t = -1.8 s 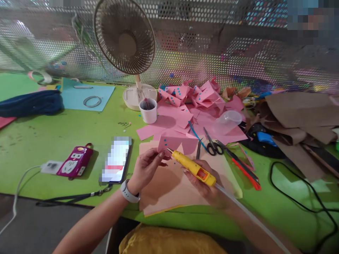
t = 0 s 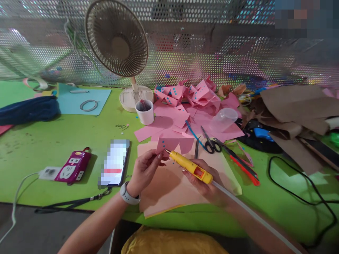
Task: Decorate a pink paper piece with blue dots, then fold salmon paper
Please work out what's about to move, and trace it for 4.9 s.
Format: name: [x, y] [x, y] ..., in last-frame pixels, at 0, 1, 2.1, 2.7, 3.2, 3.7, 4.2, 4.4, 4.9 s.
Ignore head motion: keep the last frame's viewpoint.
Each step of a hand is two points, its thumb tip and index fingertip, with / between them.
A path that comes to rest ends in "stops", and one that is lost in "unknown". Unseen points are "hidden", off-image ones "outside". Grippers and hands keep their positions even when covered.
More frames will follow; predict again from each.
pink paper piece with blue dots: [175, 145] [172, 143] [161, 135] stops
yellow hot glue gun: [192, 168] [251, 158] [256, 154] stops
metal tweezers: [197, 149] [197, 149] [197, 149] [209, 147] [202, 154] [194, 155] [187, 157] stops
left hand: [164, 155]/[166, 153] [158, 150]/[159, 151] [148, 144]/[146, 145] stops
right hand: [185, 173]/[184, 166] [255, 169]/[231, 167] [218, 158]/[205, 151] [202, 152]/[202, 147] [187, 160]/[188, 160] [177, 153]/[177, 152] [173, 157]/[171, 155] stops

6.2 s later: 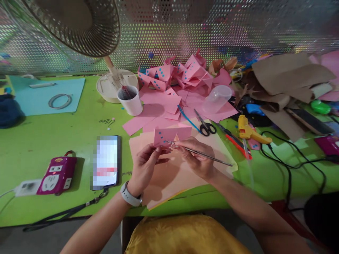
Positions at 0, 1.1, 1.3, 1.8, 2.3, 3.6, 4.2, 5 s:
pink paper piece with blue dots: [173, 135] [175, 136] [175, 136] [175, 136] [177, 139] [171, 143] [142, 140] [138, 135]
metal tweezers: [202, 155] [200, 160] [200, 160] [199, 162] [197, 164] [197, 152] [204, 146] [191, 138]
left hand: [162, 147]/[164, 147] [162, 147]/[165, 148] [162, 148]/[165, 148] [162, 148]/[165, 148] [165, 148]/[164, 150] [170, 158]/[165, 147] [156, 147]/[153, 143] [153, 140]/[148, 135]
right hand: [179, 149]/[173, 146] [177, 152]/[170, 148] [177, 152]/[170, 149] [177, 153]/[168, 148] [177, 154]/[167, 150] [186, 139]/[174, 131] [190, 139]/[180, 129] [249, 140]/[249, 127]

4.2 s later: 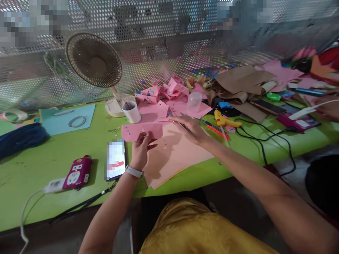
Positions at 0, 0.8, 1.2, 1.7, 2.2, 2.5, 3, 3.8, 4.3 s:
yellow hot glue gun: [224, 120] [223, 121] [205, 124] [171, 130] [172, 132] [171, 132] [171, 135] [171, 135] [189, 115]
right hand: [174, 125]/[166, 120] [227, 128]/[223, 118] unknown

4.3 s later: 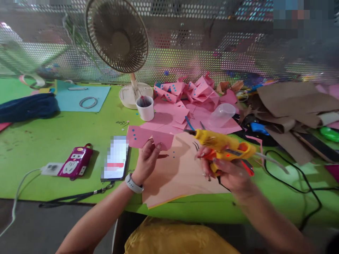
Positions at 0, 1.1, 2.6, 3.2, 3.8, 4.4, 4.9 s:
pink paper piece with blue dots: [150, 138] [136, 132] [150, 130] [154, 130] stops
yellow hot glue gun: [224, 145] [249, 146] stops
blue paper strip: [189, 123] [189, 123] [197, 126] [196, 158] [184, 161] [164, 165] [165, 163]
left hand: [162, 144]/[162, 144] [152, 139]/[145, 139] [162, 138]/[158, 137] [162, 138]/[163, 140] [180, 149]/[182, 147] [174, 147]/[173, 149] [173, 150]/[173, 151]
right hand: [214, 160]/[203, 156] [253, 152]/[248, 144] [195, 122]/[194, 123] [196, 153]/[196, 152] [184, 157]/[186, 158] [208, 140]/[211, 135] [209, 141]/[213, 135]

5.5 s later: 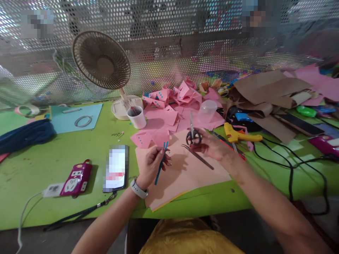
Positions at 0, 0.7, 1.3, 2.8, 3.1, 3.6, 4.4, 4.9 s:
blue paper strip: [161, 163] [163, 163] [166, 168] [170, 171] [172, 172] [170, 171] stops
black-handled scissors: [193, 134] [186, 137] [183, 140] [182, 143] [182, 142] [186, 140] stops
left hand: [166, 149]/[168, 151] [168, 153]/[170, 154] [169, 152]/[171, 153] [170, 155]/[169, 155] stops
right hand: [195, 141]/[192, 131] [173, 145]/[182, 133] [172, 149]/[178, 136] [173, 152]/[178, 138] [173, 153]/[177, 138] [173, 149]/[181, 137] [173, 150]/[181, 137] [172, 152]/[179, 138]

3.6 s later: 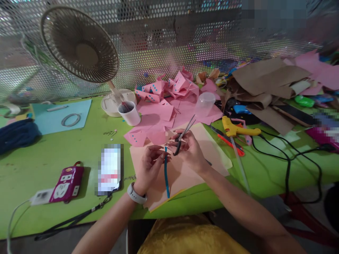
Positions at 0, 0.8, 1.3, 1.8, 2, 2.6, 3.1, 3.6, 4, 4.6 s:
blue paper strip: [166, 171] [163, 171] [163, 172] [163, 173] [162, 172] [154, 173] [148, 174] [150, 172] [148, 173] [147, 174]
black-handled scissors: [182, 138] [182, 138] [180, 138] [179, 140] [180, 141] [183, 137] [185, 168] [183, 171] [183, 174] [183, 176]
left hand: [165, 154]/[160, 149] [164, 154]/[160, 149] [165, 155]/[160, 150] [165, 155]/[160, 150] [167, 154]/[165, 152] [166, 152]/[164, 155] [162, 157]/[159, 160] [162, 158]/[160, 161] [161, 158]/[160, 161] [160, 159]/[160, 163]
right hand: [168, 148]/[177, 134] [169, 149]/[177, 134] [168, 151]/[175, 136] [169, 151]/[175, 136] [169, 151]/[176, 137] [168, 149]/[178, 134] [176, 177]/[177, 172] [175, 182]/[176, 178] [176, 184]/[176, 179] [176, 187]/[176, 180]

